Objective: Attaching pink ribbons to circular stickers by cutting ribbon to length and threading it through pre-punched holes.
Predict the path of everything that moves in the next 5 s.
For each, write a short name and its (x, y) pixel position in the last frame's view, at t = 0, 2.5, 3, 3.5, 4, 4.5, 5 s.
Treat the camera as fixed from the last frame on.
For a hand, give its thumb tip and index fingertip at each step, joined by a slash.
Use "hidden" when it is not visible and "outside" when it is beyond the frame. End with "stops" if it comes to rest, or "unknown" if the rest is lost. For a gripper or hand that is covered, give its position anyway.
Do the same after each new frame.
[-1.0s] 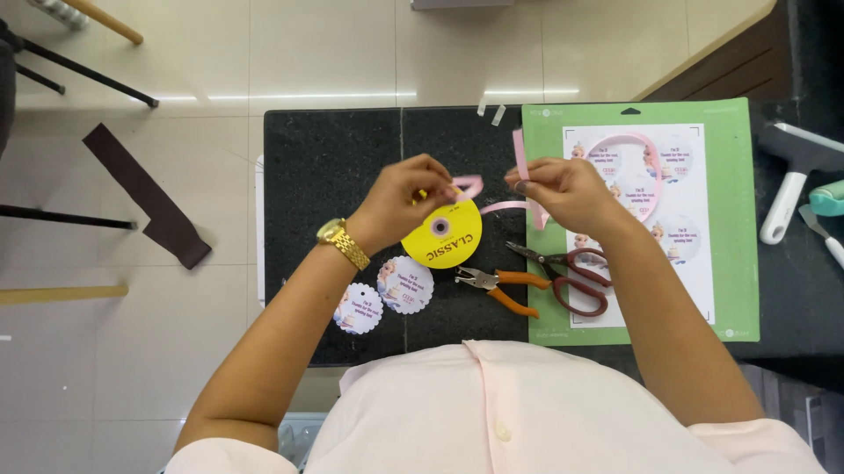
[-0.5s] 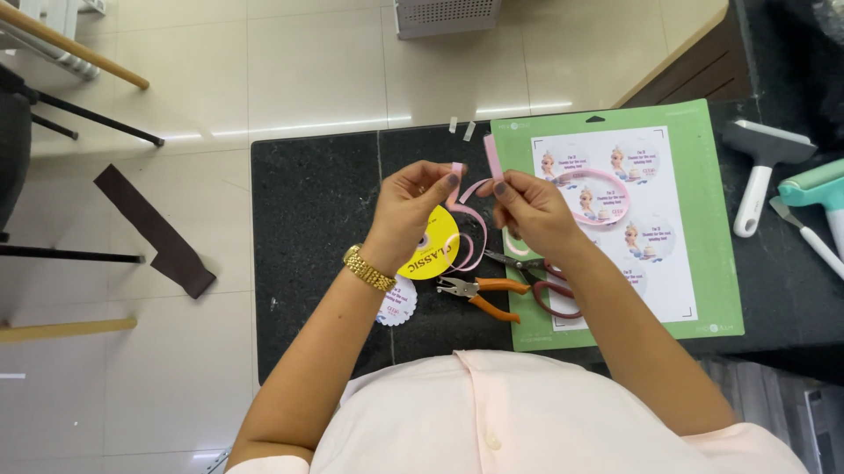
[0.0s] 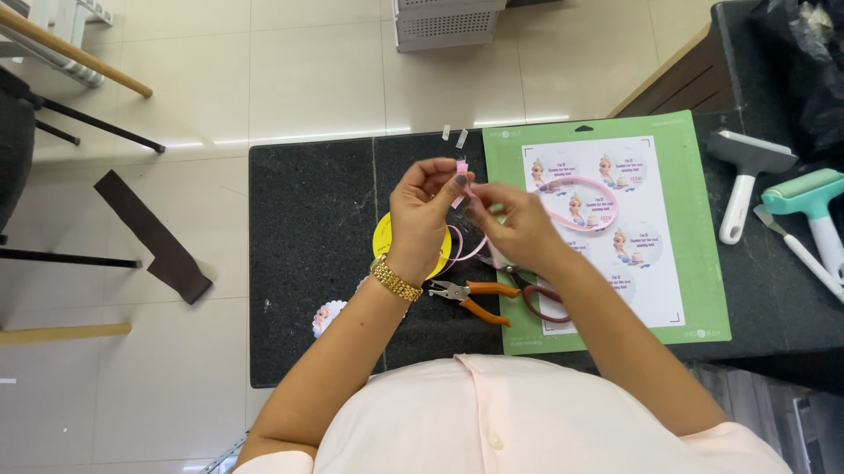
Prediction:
pink satin ribbon: (463, 178) (576, 155) (597, 147) (603, 205) (484, 196) (459, 214) (502, 224)
left hand: (467, 176)/(456, 164) (356, 199)/(364, 214) (335, 197)/(344, 207) (380, 195)/(385, 207) (464, 210)/(469, 222) (426, 231)/(428, 233) (464, 221)/(475, 215)

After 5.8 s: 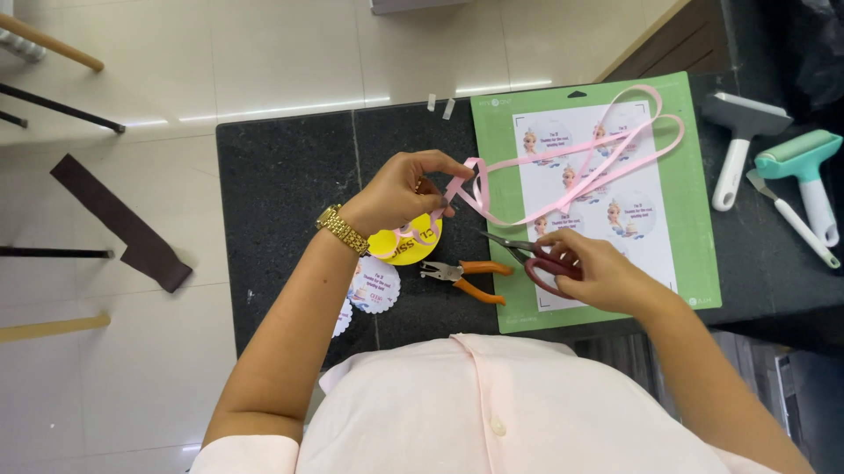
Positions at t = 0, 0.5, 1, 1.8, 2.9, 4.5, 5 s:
pink satin ribbon: (477, 184) (470, 190) (470, 196) (426, 190) (450, 191) (492, 151) (592, 149)
scalloped round tag with punched hole: (343, 316) (343, 316) (343, 316) (343, 316) (312, 316) hidden (481, 203)
maroon-handled scissors: (538, 255) (518, 244) (516, 249) (542, 270) stops
left hand: (443, 207)/(469, 176) (444, 215)/(473, 185) (444, 220)/(475, 189) (422, 177)/(429, 165) (340, 323)/(306, 303) (511, 215)/(487, 181) (455, 202)/(440, 214)
right hand: (556, 281)/(536, 245) (515, 273)/(503, 234) (512, 275)/(504, 241) (431, 179)/(425, 162) (442, 175)/(440, 167) (483, 165)/(480, 155) unknown

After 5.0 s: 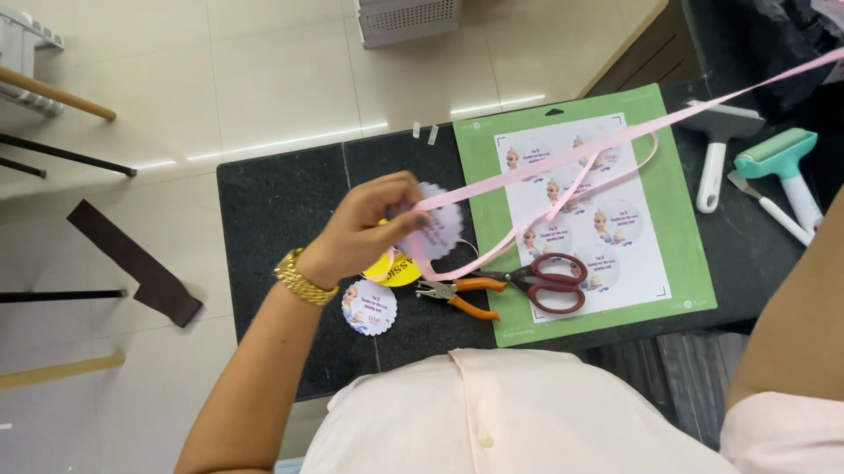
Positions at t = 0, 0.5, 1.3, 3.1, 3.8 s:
pink satin ribbon: (554, 162) (470, 152) (435, 141) (514, 36) (552, 55)
scalloped round tag with punched hole: (434, 220) (327, 139) (363, 135) (432, 208) (432, 208)
left hand: (432, 220)/(420, 231) (338, 140)/(330, 150) (376, 148)/(373, 142) (528, 81)/(541, 60) (525, 103)/(534, 129)

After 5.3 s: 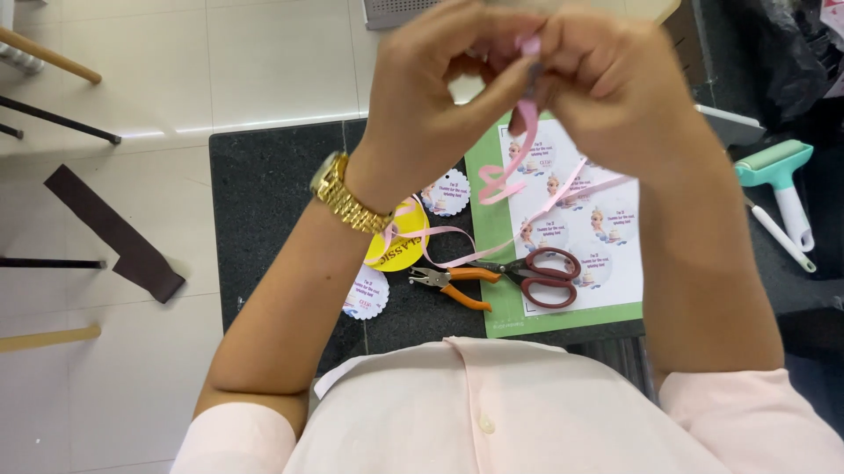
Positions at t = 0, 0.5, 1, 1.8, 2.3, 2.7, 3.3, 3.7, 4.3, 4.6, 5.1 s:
pink satin ribbon: (529, 105) (535, 96) (490, 127) (437, 99) (411, 99) (370, 99) (470, 173) (463, 185) (493, 250) (476, 244) (488, 200)
maroon-handled scissors: (533, 275) (533, 275) (533, 275) (533, 275) (533, 275) (530, 271) (553, 241) (527, 236) (567, 237) (565, 265) (565, 265)
left hand: (533, 61)/(538, 40) (541, 38)/(536, 29) (521, 51)/(529, 0) (376, 44)/(367, 31) (316, 28)/(310, 20) (340, 28)/(345, 18) (477, 182)/(479, 158) (471, 191)/(475, 163) (479, 258)/(484, 254) (472, 236)/(465, 232) (474, 239)/(468, 230)
right hand: (533, 83)/(532, 84) (548, 58)/(528, 52) (490, 86)/(520, 39) (502, 150)/(487, 162) (512, 175)/(500, 187) (560, 290)/(547, 270) (582, 269)/(528, 234) (561, 254)/(508, 230) (566, 259)/(569, 227) (578, 275)/(570, 254) (487, 170)/(469, 155)

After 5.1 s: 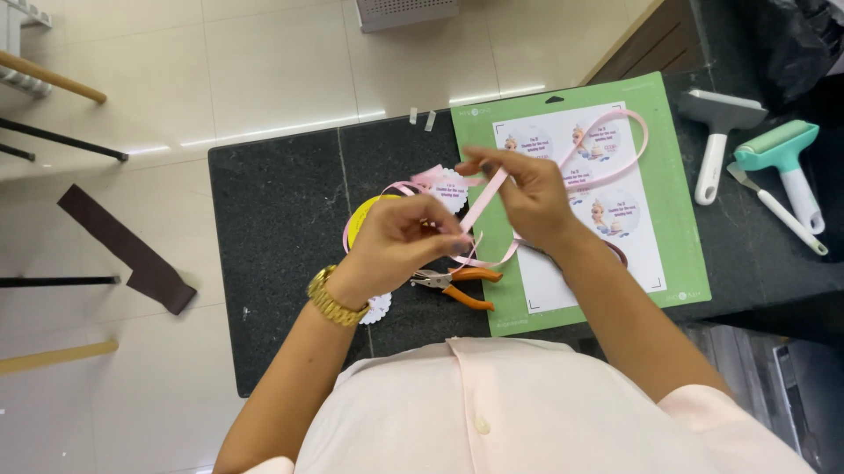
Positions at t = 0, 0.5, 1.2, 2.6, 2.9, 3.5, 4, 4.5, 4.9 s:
pink satin ribbon: (484, 200) (481, 154) (492, 130) (496, 163) (500, 200) (465, 226) (466, 210) (512, 220) (497, 242)
left hand: (470, 241)/(464, 231) (464, 183)/(481, 175) (476, 182)/(487, 189) (474, 203)/(473, 229) (468, 208)/(471, 195) (461, 219)/(459, 197) (461, 205)/(460, 191) (440, 187)/(445, 177) (434, 191)/(443, 177)
right hand: (483, 171)/(464, 157) (491, 108)/(456, 88) (505, 66)/(474, 44) (537, 103)/(528, 90) (497, 149)/(489, 142) (465, 225)/(461, 214) (470, 207)/(460, 206) (485, 177)/(482, 175) (450, 190)/(445, 188)

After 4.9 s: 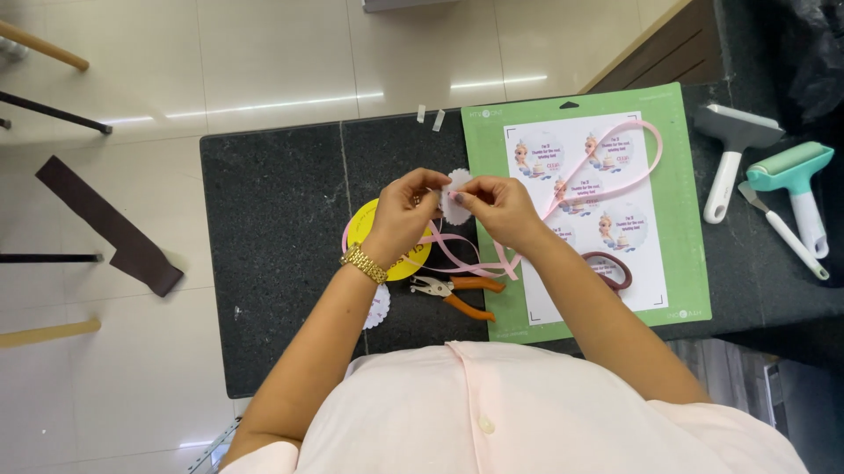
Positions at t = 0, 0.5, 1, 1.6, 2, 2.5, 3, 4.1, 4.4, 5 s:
pink satin ribbon: (501, 253) (477, 202) (467, 219) (479, 204) (461, 199) (454, 186) (450, 194) (455, 207) (468, 209) (455, 188)
scalloped round tag with punched hole: (456, 198) (460, 191) (460, 197) (456, 202) (458, 191) (446, 190) (443, 196) (445, 238) (448, 247) (453, 243)
left hand: (440, 198)/(449, 183) (451, 200)/(443, 186) (450, 200)/(449, 190) (450, 206)/(453, 191) (442, 204)/(459, 191) (446, 202)/(427, 191) (443, 197)/(438, 191) (448, 210)/(457, 202) (451, 224)/(453, 214) (456, 214)/(452, 211)
right hand: (455, 196)/(450, 194) (457, 196)/(453, 190) (459, 206)/(454, 205) (463, 201)/(457, 198) (460, 203)/(461, 197) (474, 189)/(464, 186) (468, 194)/(457, 191) (472, 209)/(462, 206) (465, 205)/(461, 205) (457, 186)/(477, 161)

